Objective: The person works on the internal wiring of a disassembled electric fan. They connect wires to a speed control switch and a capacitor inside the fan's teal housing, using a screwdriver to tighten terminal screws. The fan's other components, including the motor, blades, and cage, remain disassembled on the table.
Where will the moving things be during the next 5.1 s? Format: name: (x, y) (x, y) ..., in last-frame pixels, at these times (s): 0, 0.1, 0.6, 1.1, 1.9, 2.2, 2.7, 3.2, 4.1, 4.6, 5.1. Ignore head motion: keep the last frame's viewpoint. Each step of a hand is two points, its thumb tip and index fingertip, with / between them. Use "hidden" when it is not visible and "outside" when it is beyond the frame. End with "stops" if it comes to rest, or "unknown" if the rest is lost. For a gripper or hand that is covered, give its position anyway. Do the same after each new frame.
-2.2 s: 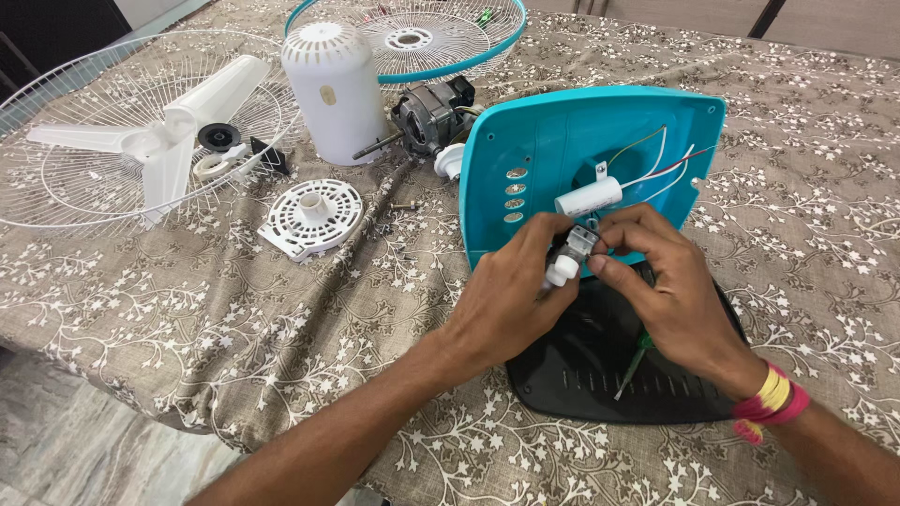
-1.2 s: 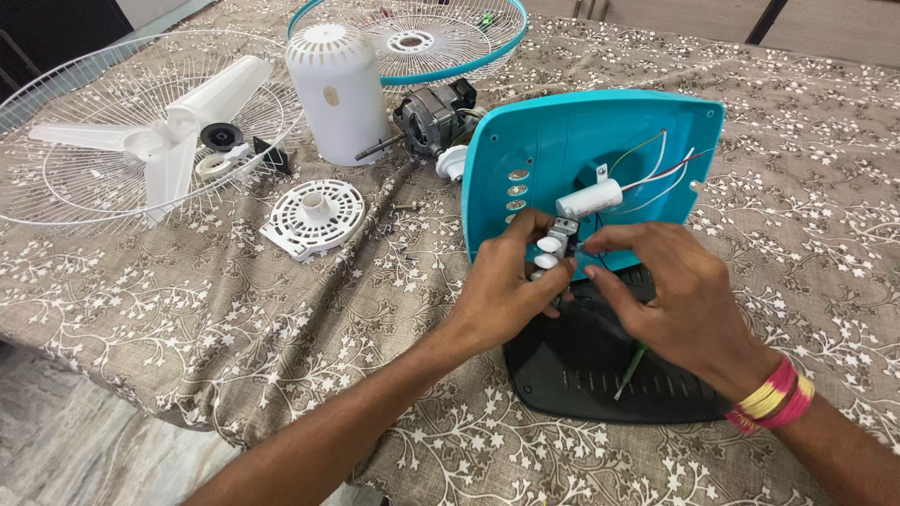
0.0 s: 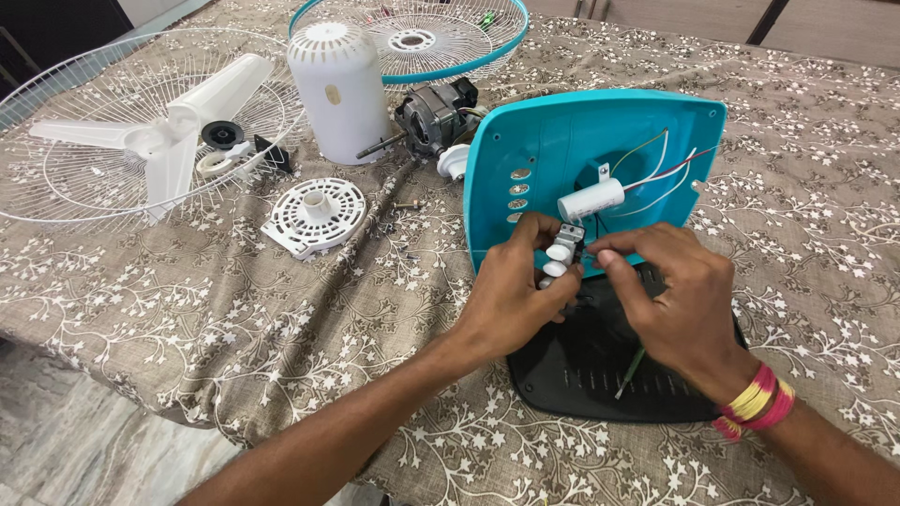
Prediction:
push-button speed switch: (562, 254) (561, 254) (562, 260) (570, 264) (549, 251) (545, 260) (551, 259) (547, 252) (543, 257) (547, 264) (549, 268)
left hand: (580, 271)/(559, 241) (578, 270)/(560, 239) (578, 271)/(561, 239) (582, 279)/(561, 238) (559, 270)/(554, 206) (560, 254)/(554, 219) (555, 262)/(555, 216) (562, 254)/(554, 217) (549, 246)/(558, 223) (560, 251)/(567, 229) (557, 252)/(558, 223)
right hand: (606, 256)/(602, 248) (608, 258)/(610, 244) (598, 268)/(597, 253) (597, 268)/(606, 256) (718, 194)/(745, 162) (677, 238)/(680, 224) (653, 296)/(605, 278) (627, 278)/(605, 254) (616, 264)/(608, 240) (598, 265)/(594, 252) (600, 266)/(591, 254)

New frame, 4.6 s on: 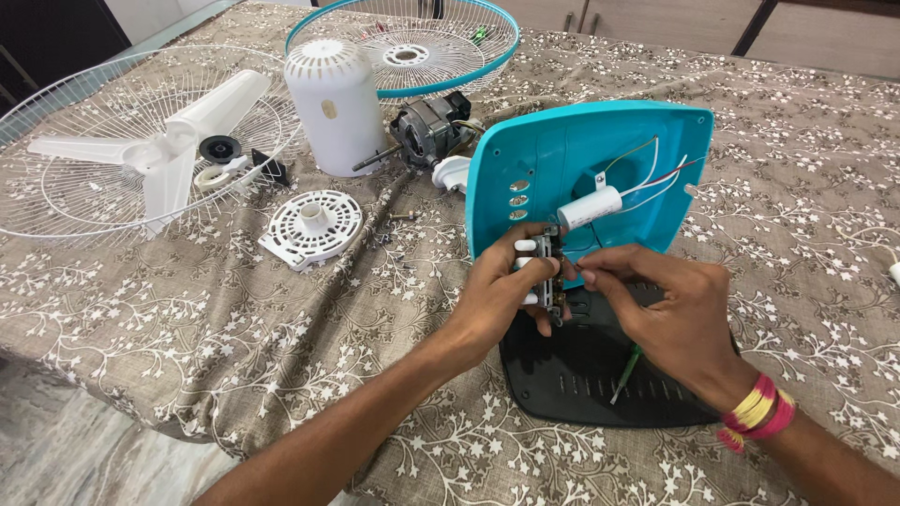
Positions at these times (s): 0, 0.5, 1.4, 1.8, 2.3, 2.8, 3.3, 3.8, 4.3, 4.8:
push-button speed switch: (541, 273) (543, 276) (550, 277) (547, 277) (555, 281) (555, 275) (552, 262) stops
left hand: (553, 260)/(560, 237) (550, 260)/(551, 232) (559, 261)/(560, 237) (563, 267)/(556, 237) (562, 267)/(572, 247) (569, 265)/(574, 243) (570, 270)/(559, 235) (572, 271)/(559, 232) (572, 265)/(559, 235) (575, 273)/(559, 233)

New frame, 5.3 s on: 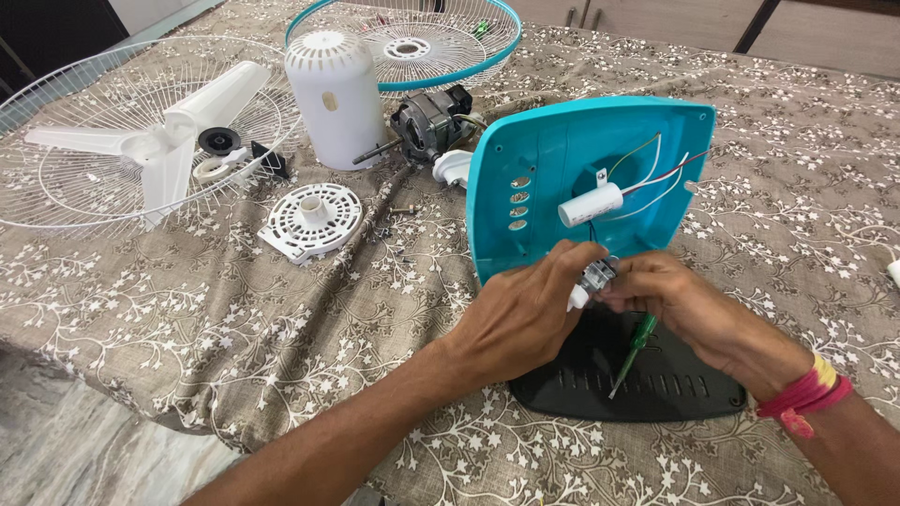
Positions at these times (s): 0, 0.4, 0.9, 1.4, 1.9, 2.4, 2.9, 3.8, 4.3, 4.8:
push-button speed switch: (592, 281) (558, 252) (558, 260) (559, 263) (551, 260) (554, 260) (555, 261) (556, 259) (546, 260) (557, 256)
left hand: (579, 301)/(591, 250) (571, 272)/(558, 225) (572, 272)/(562, 227) (576, 280)/(554, 228) (572, 263)/(556, 221) (562, 254)/(554, 222) (561, 262)/(550, 231) (568, 252)/(554, 223) (565, 262)/(554, 214) (580, 273)/(568, 238)
right hand: (606, 281)/(599, 295) (598, 287)/(599, 264) (587, 283)/(596, 273) (597, 275)/(602, 263) (610, 259)/(602, 251) (584, 277)/(592, 260) (582, 272)/(596, 271) (584, 264)/(592, 258) (658, 218)/(660, 192) (645, 207)/(648, 176)

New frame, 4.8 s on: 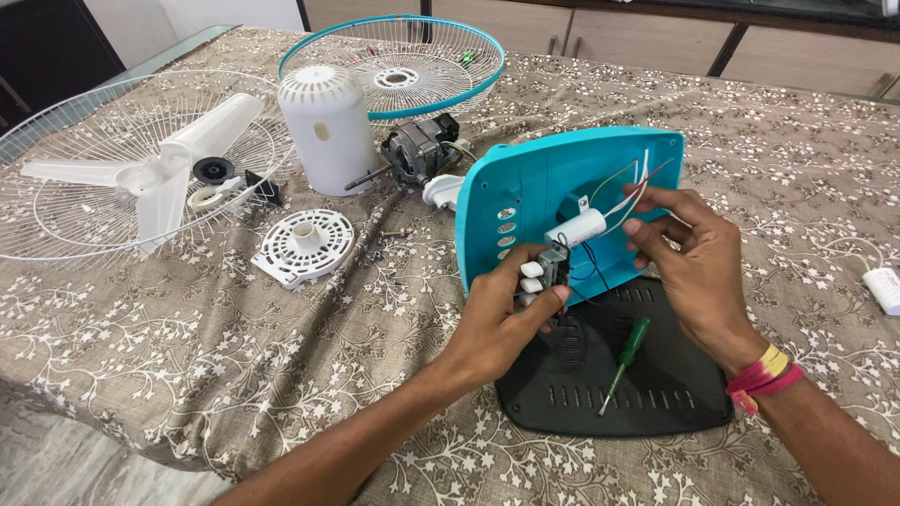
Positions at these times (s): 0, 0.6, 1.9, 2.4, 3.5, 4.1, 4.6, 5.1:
push-button speed switch: (544, 275) (548, 283) (522, 274) (530, 275) (529, 277) (531, 278) (531, 278) (554, 285)
left hand: (567, 291)/(555, 258) (568, 297)/(560, 263) (535, 277)/(531, 275) (537, 280)/(544, 291) (538, 281)/(545, 291) (543, 279)/(539, 280) (554, 283)/(540, 273) (568, 315)/(550, 261)
right hand: (626, 227)/(628, 197) (633, 220)/(623, 213) (581, 291)/(570, 278) (581, 285)/(573, 277) (577, 288)/(569, 278) (575, 290)/(566, 280) (569, 293)/(567, 284) (581, 290)/(577, 313)

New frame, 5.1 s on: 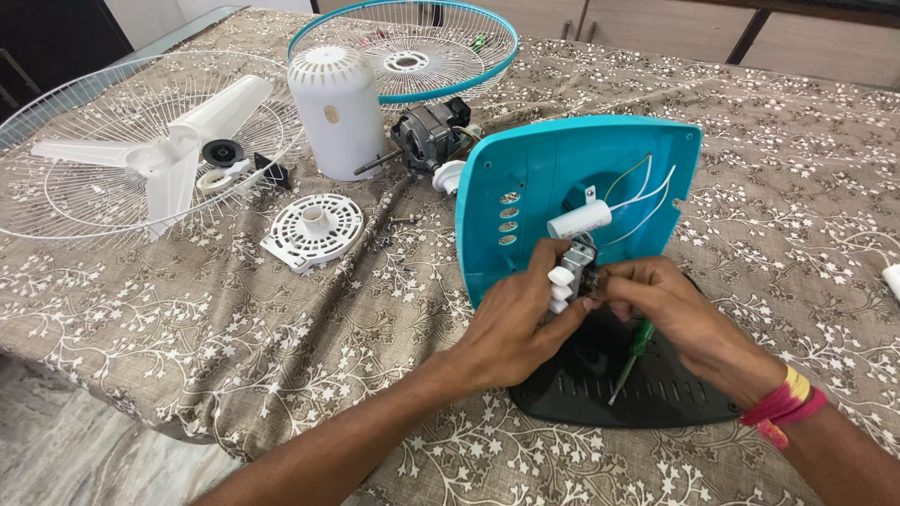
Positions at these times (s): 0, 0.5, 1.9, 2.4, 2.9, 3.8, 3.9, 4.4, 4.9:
push-button speed switch: (571, 275) (548, 266) (558, 270) (564, 272) (571, 266) (577, 259) (579, 258) (531, 247) (522, 233)
left hand: (584, 307)/(568, 251) (573, 279)/(556, 254) (583, 285)/(572, 265) (576, 285)/(566, 253) (587, 294)/(566, 251) (614, 307)/(558, 229) (605, 297)/(558, 233) (498, 197)/(455, 162) (513, 205)/(503, 186)
right hand: (598, 282)/(592, 305) (595, 291)/(596, 279) (598, 298)/(603, 279) (602, 297)/(611, 288) (595, 298)/(610, 300) (602, 276)/(600, 258) (595, 270)/(586, 256) (550, 259)/(551, 246) (537, 243)/(536, 245)

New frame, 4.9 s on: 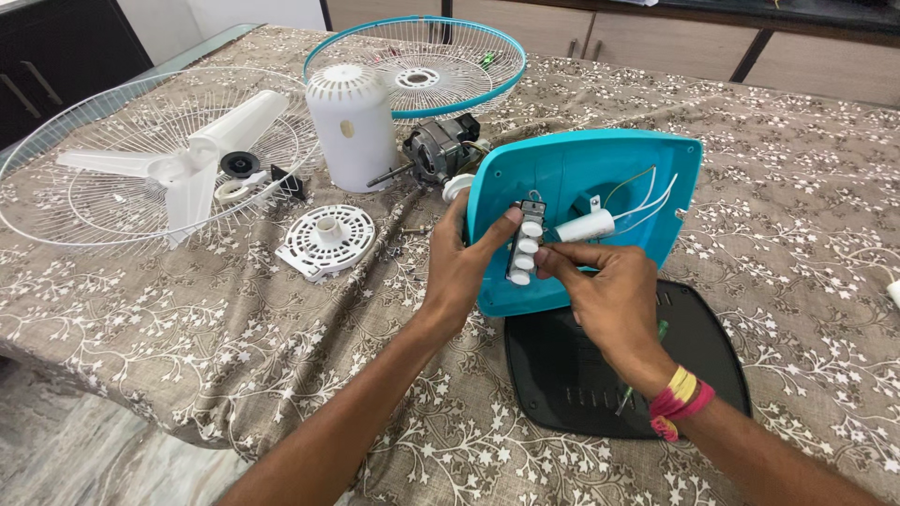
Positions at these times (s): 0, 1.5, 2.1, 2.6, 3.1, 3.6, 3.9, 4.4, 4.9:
left hand: (518, 215)/(508, 197) (556, 256)/(513, 199) (558, 278)/(527, 207) (552, 263)/(524, 210) (558, 270)/(522, 206) (559, 267)/(526, 209) (558, 265)/(517, 209) stops
right hand: (541, 251)/(540, 254) (525, 293)/(548, 195) (538, 285)/(564, 202) (543, 285)/(569, 203) (543, 290)/(571, 204) (546, 302)/(574, 194) (539, 294)/(559, 201) (546, 287)/(566, 199) (545, 277)/(578, 180)

